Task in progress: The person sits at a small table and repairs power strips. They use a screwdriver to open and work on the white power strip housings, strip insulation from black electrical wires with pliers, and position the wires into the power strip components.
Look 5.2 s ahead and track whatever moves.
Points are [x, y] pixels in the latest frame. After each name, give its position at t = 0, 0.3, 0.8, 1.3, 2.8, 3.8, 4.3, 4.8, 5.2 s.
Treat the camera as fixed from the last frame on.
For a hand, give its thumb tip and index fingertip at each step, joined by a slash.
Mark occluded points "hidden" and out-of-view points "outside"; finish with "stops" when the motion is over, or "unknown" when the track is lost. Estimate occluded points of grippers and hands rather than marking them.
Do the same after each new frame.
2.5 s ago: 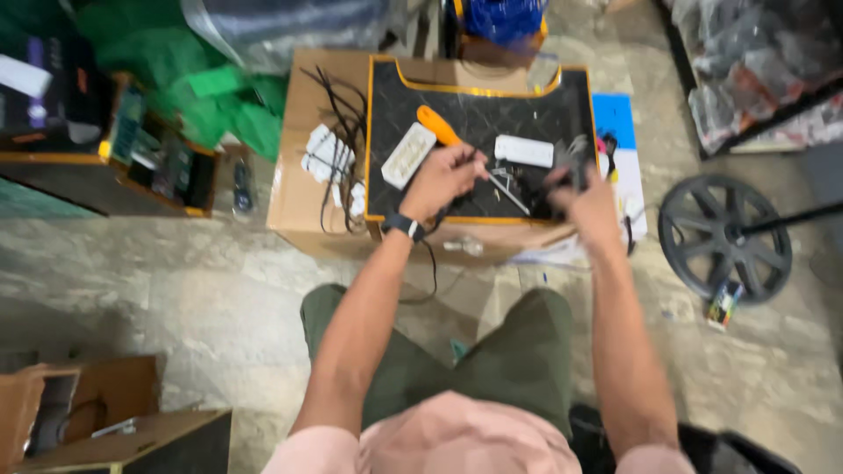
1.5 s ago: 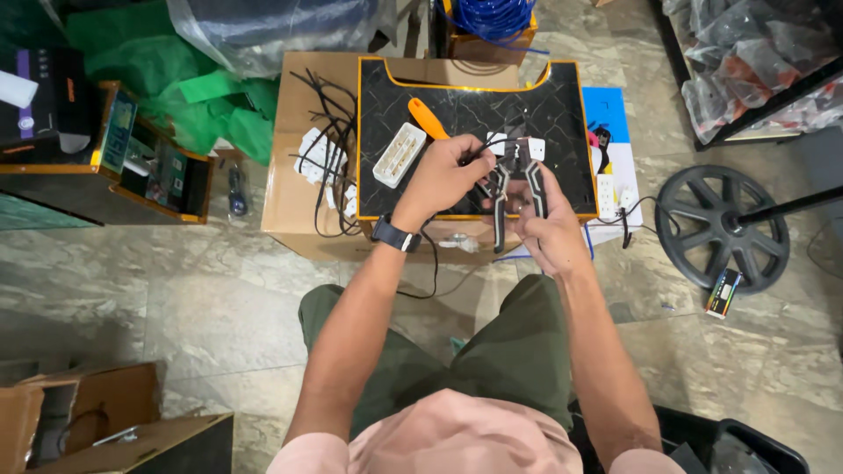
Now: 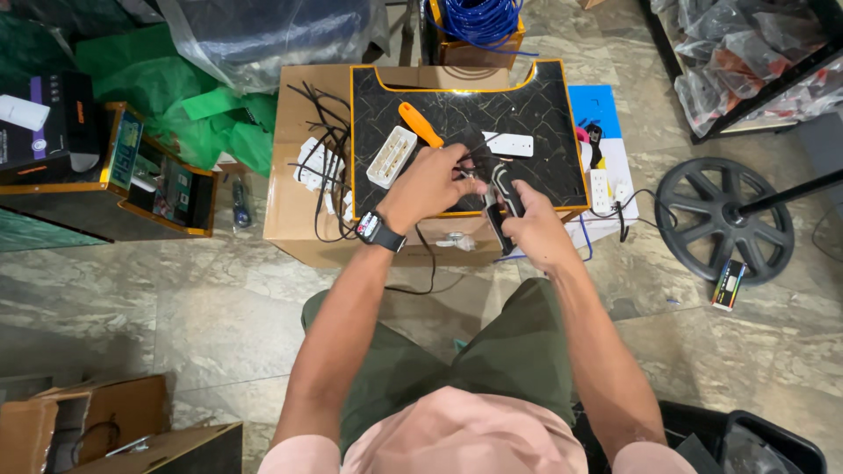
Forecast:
black and grey wire stripper pliers: [498, 188] [496, 190] [537, 176] [565, 156] stops
left hand: [484, 191]/[469, 170] [476, 192]/[460, 175] [466, 167]/[441, 174] [444, 157]/[452, 164] [452, 163]/[453, 179] [448, 161]/[448, 168] [450, 164]/[448, 172] [456, 171]/[452, 168] [455, 169]/[453, 167]
right hand: [505, 228]/[494, 195] [502, 229]/[489, 184] [526, 209]/[533, 182] [554, 188]/[576, 163] [475, 160]/[468, 160] [463, 162]/[461, 163] [475, 160]/[471, 156] [467, 164]/[465, 164] [464, 164]/[462, 164]

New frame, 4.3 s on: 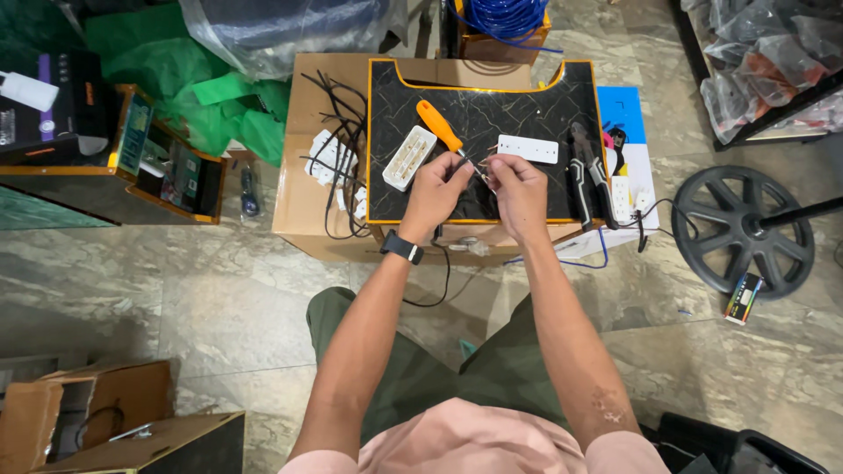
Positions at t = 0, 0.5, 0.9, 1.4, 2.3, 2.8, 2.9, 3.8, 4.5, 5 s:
right hand: [496, 163]/[492, 159] [488, 166]/[485, 167] [484, 167]/[482, 167] [485, 167]/[482, 171] [492, 165]/[492, 158] [492, 164]/[493, 158] [490, 167]/[490, 161] [484, 172]/[483, 164] [482, 174]/[483, 169] [478, 183]/[474, 167]

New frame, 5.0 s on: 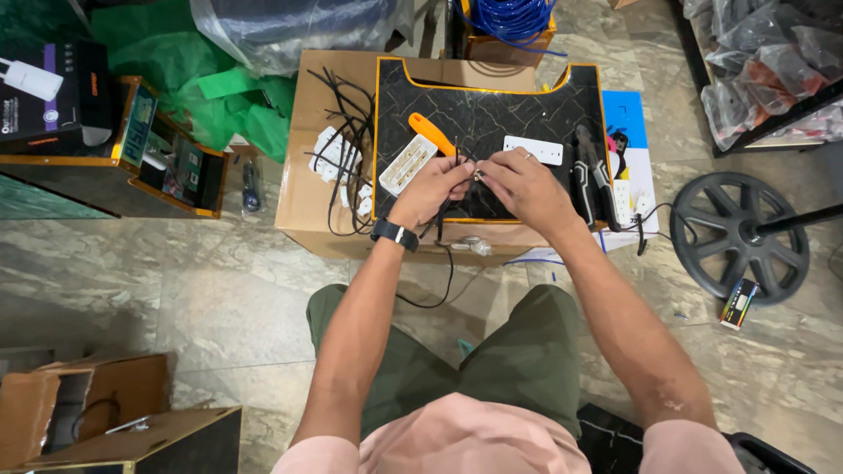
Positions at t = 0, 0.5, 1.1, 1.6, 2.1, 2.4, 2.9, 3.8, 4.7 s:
left hand: [473, 165]/[472, 174] [475, 169]/[471, 177] [479, 179]/[480, 181] [476, 175]/[480, 181] [480, 182]/[480, 181] [477, 182]/[475, 175] stops
right hand: [486, 182]/[482, 166] [483, 185]/[481, 174] [492, 189]/[487, 176] [493, 191]/[489, 180] [493, 186]/[491, 181] [488, 181]/[487, 182] [488, 186]/[489, 178] [485, 171]/[488, 177] [477, 169]/[481, 153]

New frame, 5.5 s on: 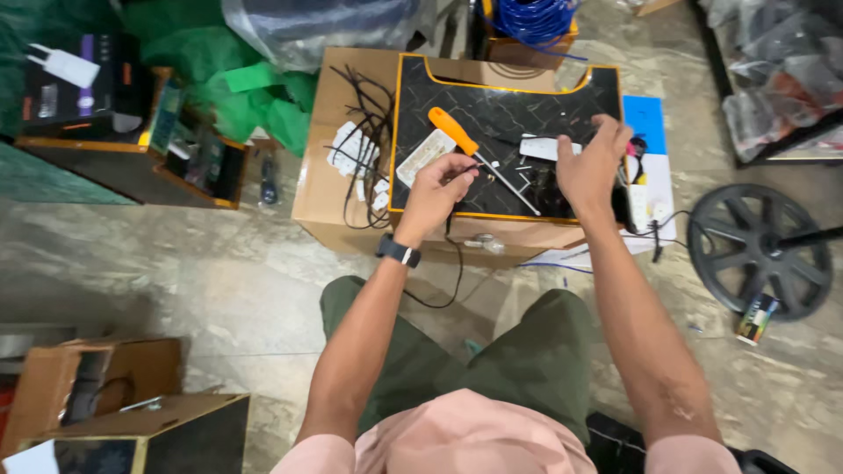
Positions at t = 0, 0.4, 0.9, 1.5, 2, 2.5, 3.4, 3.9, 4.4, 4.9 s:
black electrical cord: [461, 257] [417, 251] [396, 251] [386, 251] [389, 251] [392, 250] stops
open white power strip housing: [424, 157] [428, 159] [439, 171] stops
orange-handled screwdriver: [476, 153] [476, 153] [476, 153] [463, 143] [470, 102] [455, 100] [424, 105] [424, 107] [427, 101] [429, 100]
left hand: [468, 175]/[472, 164] [398, 160]/[398, 154] [410, 189]/[410, 177] [393, 168]/[385, 162] [403, 169]/[388, 161] [407, 168]/[393, 158] [413, 166]/[410, 159] [410, 167]/[415, 160] [403, 172]/[415, 158] [423, 188]/[420, 173]
right hand: [567, 135]/[590, 119] [469, 163]/[447, 136] [455, 179]/[447, 150] [463, 140]/[467, 121] [486, 102]/[488, 68] [480, 95]/[531, 36] [458, 101]/[472, 44] [453, 61]/[474, 51] [451, 75]/[473, 58] [447, 67]/[469, 51]

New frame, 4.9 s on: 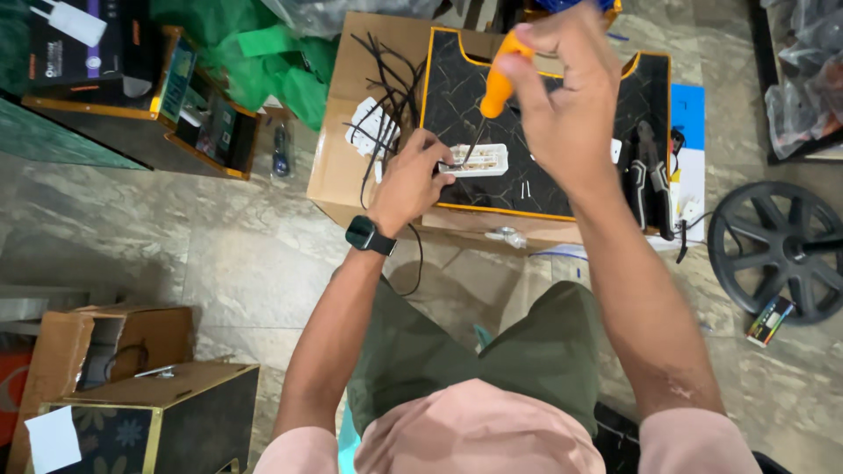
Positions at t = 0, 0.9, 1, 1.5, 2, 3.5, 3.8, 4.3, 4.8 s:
right hand: [499, 56]/[527, 40] [486, 61]/[522, 43] [489, 61]/[521, 43] [506, 61]/[526, 34] [497, 54]/[534, 35] [499, 85]/[531, 70] [511, 70]/[538, 55] [509, 73]/[545, 66] [496, 81]/[524, 58]

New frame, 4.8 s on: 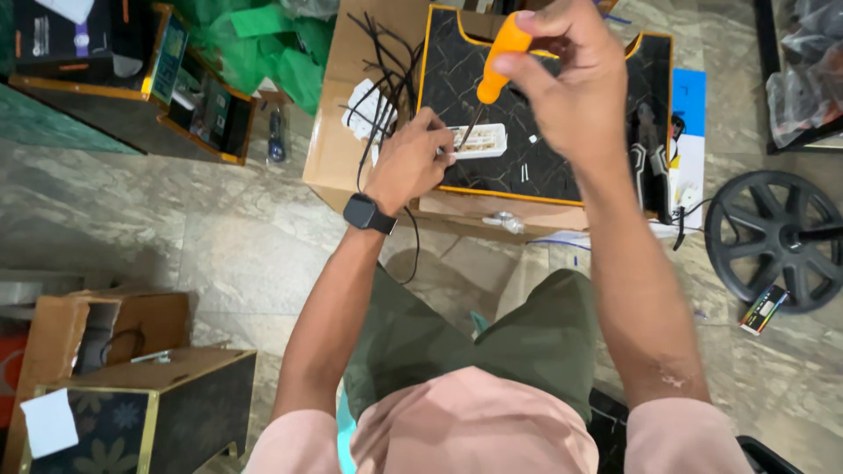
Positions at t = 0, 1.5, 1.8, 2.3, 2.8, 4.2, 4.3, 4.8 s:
orange-handled screwdriver: [489, 92] [511, 95] [501, 95] [502, 93] [512, 71] [519, 74] [515, 76] [539, 118]
left hand: [450, 161]/[444, 157] [451, 147]/[451, 128] [440, 137]/[444, 129] [427, 142]/[445, 137] [430, 141]/[441, 139] [442, 144]/[454, 139] stops
right hand: [496, 54]/[525, 29] [511, 92]/[543, 29] [499, 91]/[526, 26] [497, 90]/[528, 22] [514, 63]/outside [514, 59]/[572, 1] [518, 66]/[575, 4] [530, 103]/[544, 57]

